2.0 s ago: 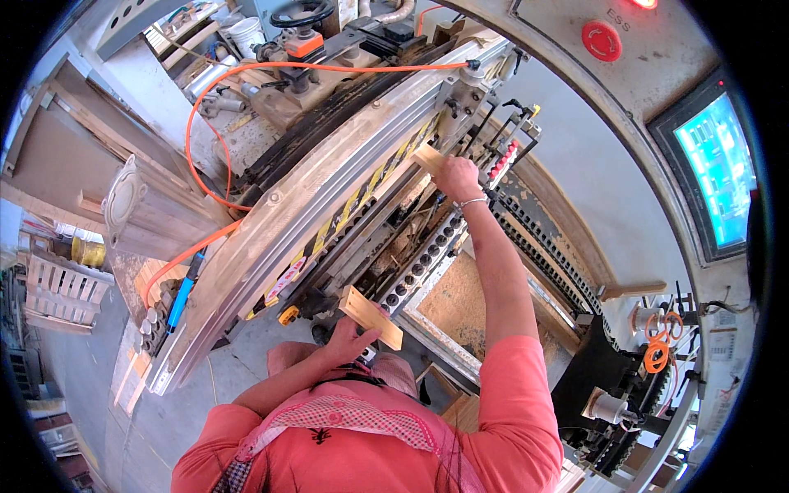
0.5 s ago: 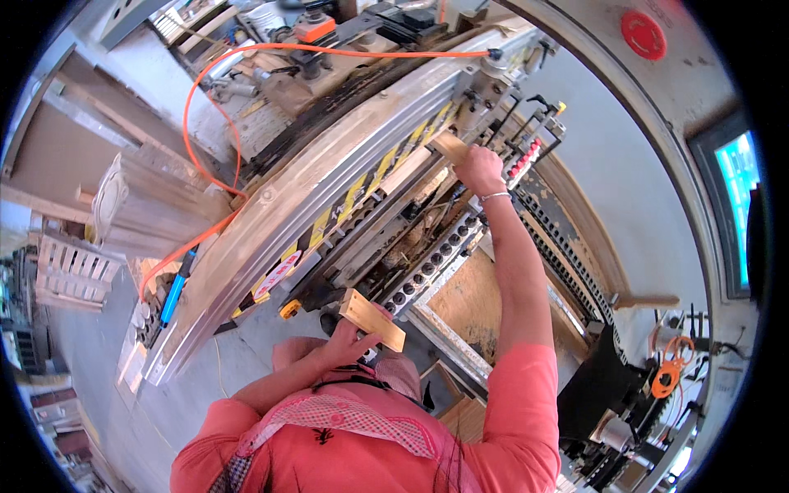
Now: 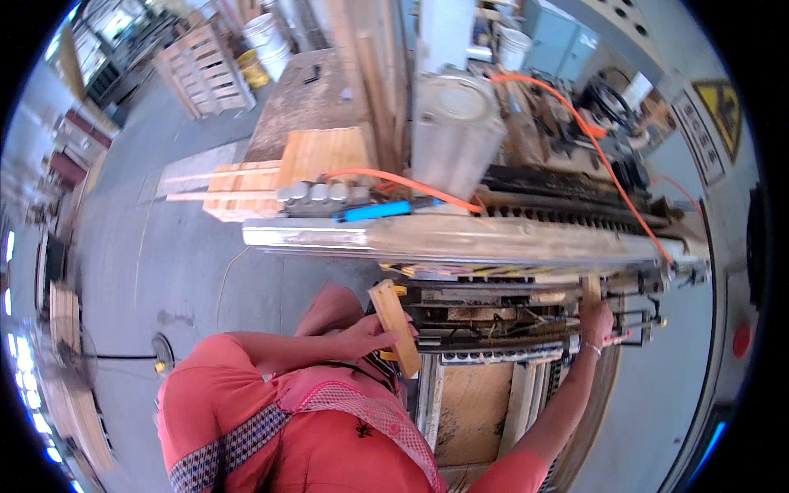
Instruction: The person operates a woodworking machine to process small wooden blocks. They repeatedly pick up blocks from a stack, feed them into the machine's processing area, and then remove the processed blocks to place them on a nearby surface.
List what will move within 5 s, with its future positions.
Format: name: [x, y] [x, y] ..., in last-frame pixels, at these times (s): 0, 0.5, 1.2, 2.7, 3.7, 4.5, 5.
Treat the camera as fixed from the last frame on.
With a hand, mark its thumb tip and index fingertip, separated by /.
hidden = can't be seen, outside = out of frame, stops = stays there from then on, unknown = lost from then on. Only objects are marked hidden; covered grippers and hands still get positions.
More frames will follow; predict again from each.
small wooden block: [394, 328] [275, 229] [313, 188] hidden hidden hidden hidden
small wooden block: [592, 299] [594, 297] [584, 320] [584, 320] [589, 298] [492, 346] [456, 348]
small wooden block: hidden hidden hidden outside [596, 297] [509, 351] [588, 299]
left hand: [397, 336]/[410, 322] [268, 225]/[273, 226] [307, 185]/[310, 186] [327, 268]/[335, 266] [381, 323]/[389, 320] [491, 363]/[503, 348] [452, 362]/[463, 350]
right hand: [584, 304]/[595, 308] [591, 306]/[609, 301] [504, 401]/[516, 401] outside [584, 318]/[598, 318] [500, 378]/[519, 361] [579, 317]/[590, 317]

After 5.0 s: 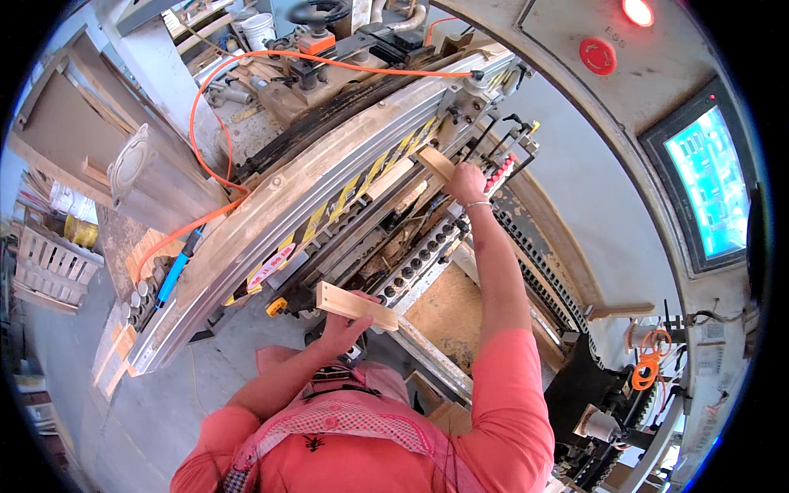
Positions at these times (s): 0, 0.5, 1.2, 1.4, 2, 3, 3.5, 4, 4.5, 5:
left hand: [370, 317]/[369, 301] [370, 319]/[370, 302] [375, 321]/[375, 304] [372, 322]/[371, 303] [369, 320]/[371, 301] [370, 308]/[371, 294] [380, 319]/[380, 321] [377, 319]/[379, 312] stops
right hand: [448, 186]/[459, 178] [442, 181]/[457, 177] [437, 178]/[454, 172] [435, 177]/[453, 173] [434, 176]/[451, 170] [436, 176]/[451, 171] stops

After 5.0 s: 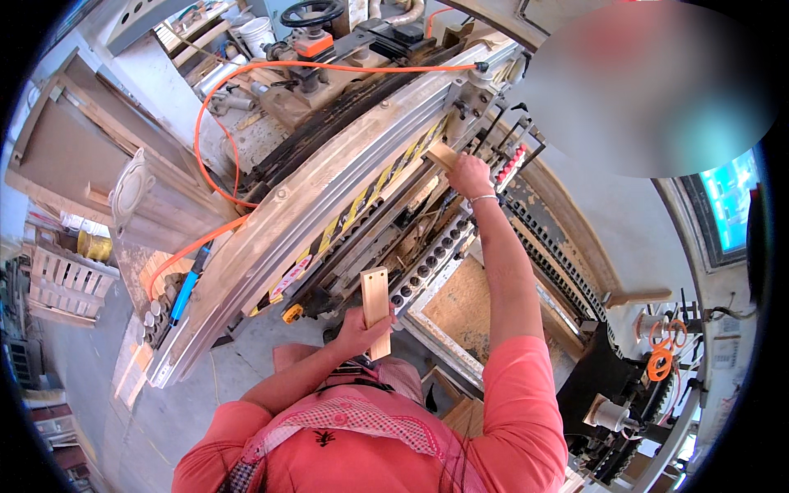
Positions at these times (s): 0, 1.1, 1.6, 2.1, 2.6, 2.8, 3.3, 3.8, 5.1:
small wooden block: [376, 312] [377, 314] [381, 314] [380, 321] [239, 370] [180, 348] [187, 295] stops
small wooden block: [446, 159] [439, 162] [438, 160] [446, 165] [445, 172] [443, 188] stops
left hand: [389, 320]/[393, 310] [390, 320]/[393, 311] [392, 323]/[394, 313] [388, 332]/[389, 317] [239, 371]/[237, 364] [180, 347]/[180, 342] [186, 299]/[189, 298] [180, 289]/[179, 286] [177, 297]/[181, 294]
right hand: [452, 173]/[461, 166] [450, 178]/[455, 174] [451, 176]/[453, 174] [449, 177]/[462, 168] [450, 186]/[468, 169] [441, 236]/[456, 219] [447, 338]/[459, 325] [432, 349]/[442, 336] [437, 364]/[446, 355]

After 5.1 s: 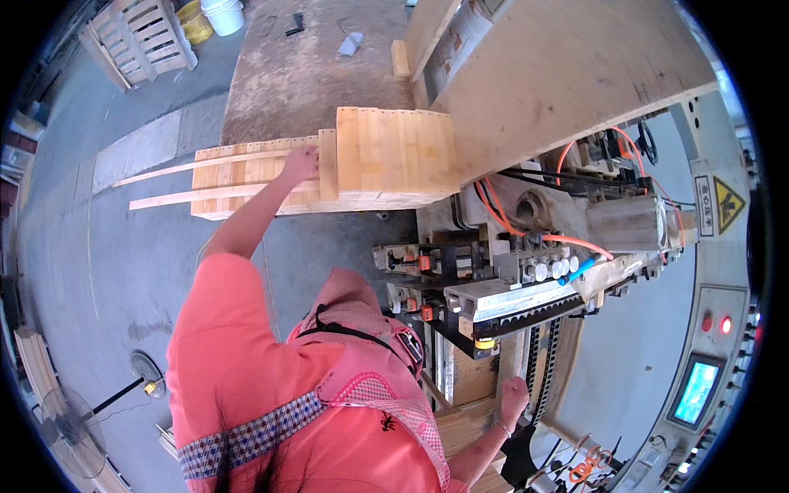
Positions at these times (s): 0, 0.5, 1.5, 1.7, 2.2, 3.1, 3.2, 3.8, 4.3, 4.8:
small wooden block: [599, 299] [599, 299] [599, 299] [599, 299] [599, 299] [551, 326] [549, 324] [541, 335] stops
small wooden block: hidden hidden outside [516, 474] [597, 279] [561, 322] [572, 307] [587, 266] stops
left hand: [318, 153]/[320, 153] [313, 194]/[301, 188] [337, 252]/[342, 243] [350, 263]/[356, 253] [463, 320]/[464, 311] [546, 337]/[546, 325] [542, 333]/[542, 322] [518, 346]/[528, 329] unknown
right hand: [506, 381]/[515, 379] [498, 430]/[504, 431] [479, 492]/outside [497, 478]/[506, 489] [588, 298]/[599, 300] [558, 346]/[561, 336] [568, 333]/[571, 326] [580, 284]/[587, 284] stops

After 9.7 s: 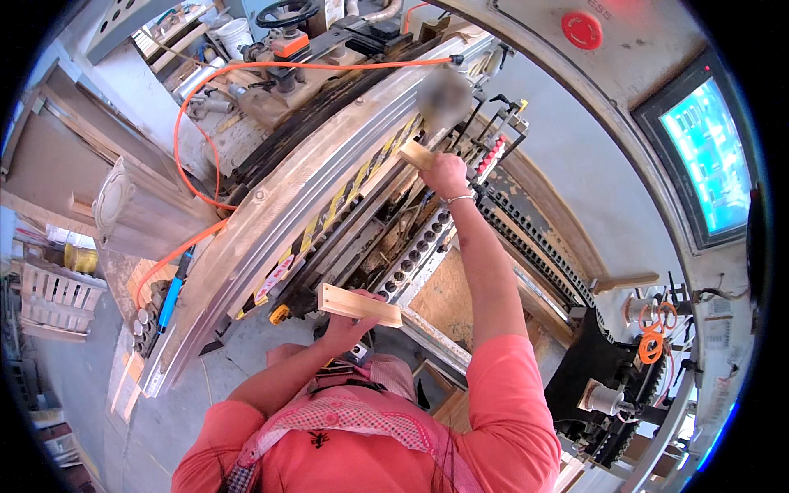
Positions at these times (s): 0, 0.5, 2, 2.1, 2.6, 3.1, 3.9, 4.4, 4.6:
small wooden block: [359, 306] [358, 304] [357, 306] [357, 306] [356, 308] [357, 307] [193, 362] [167, 308] [173, 302]
small wooden block: [420, 158] [421, 157] [427, 151] [426, 151] [425, 149] [426, 152] [417, 190] stops
left hand: [376, 318]/[372, 297] [373, 316]/[369, 296] [371, 318]/[368, 299] [371, 318]/[368, 299] [371, 320]/[368, 299] [374, 320]/[370, 297] [191, 366]/[196, 361] [166, 312]/[168, 307] [172, 309]/[173, 303]
right hand: [421, 173]/[437, 166] [421, 171]/[434, 166] [426, 169]/[443, 162] [425, 170]/[443, 162] [426, 165]/[438, 161] [429, 166]/[438, 162] [427, 201]/[440, 184] [447, 288]/[458, 279] [455, 307]/[465, 300]

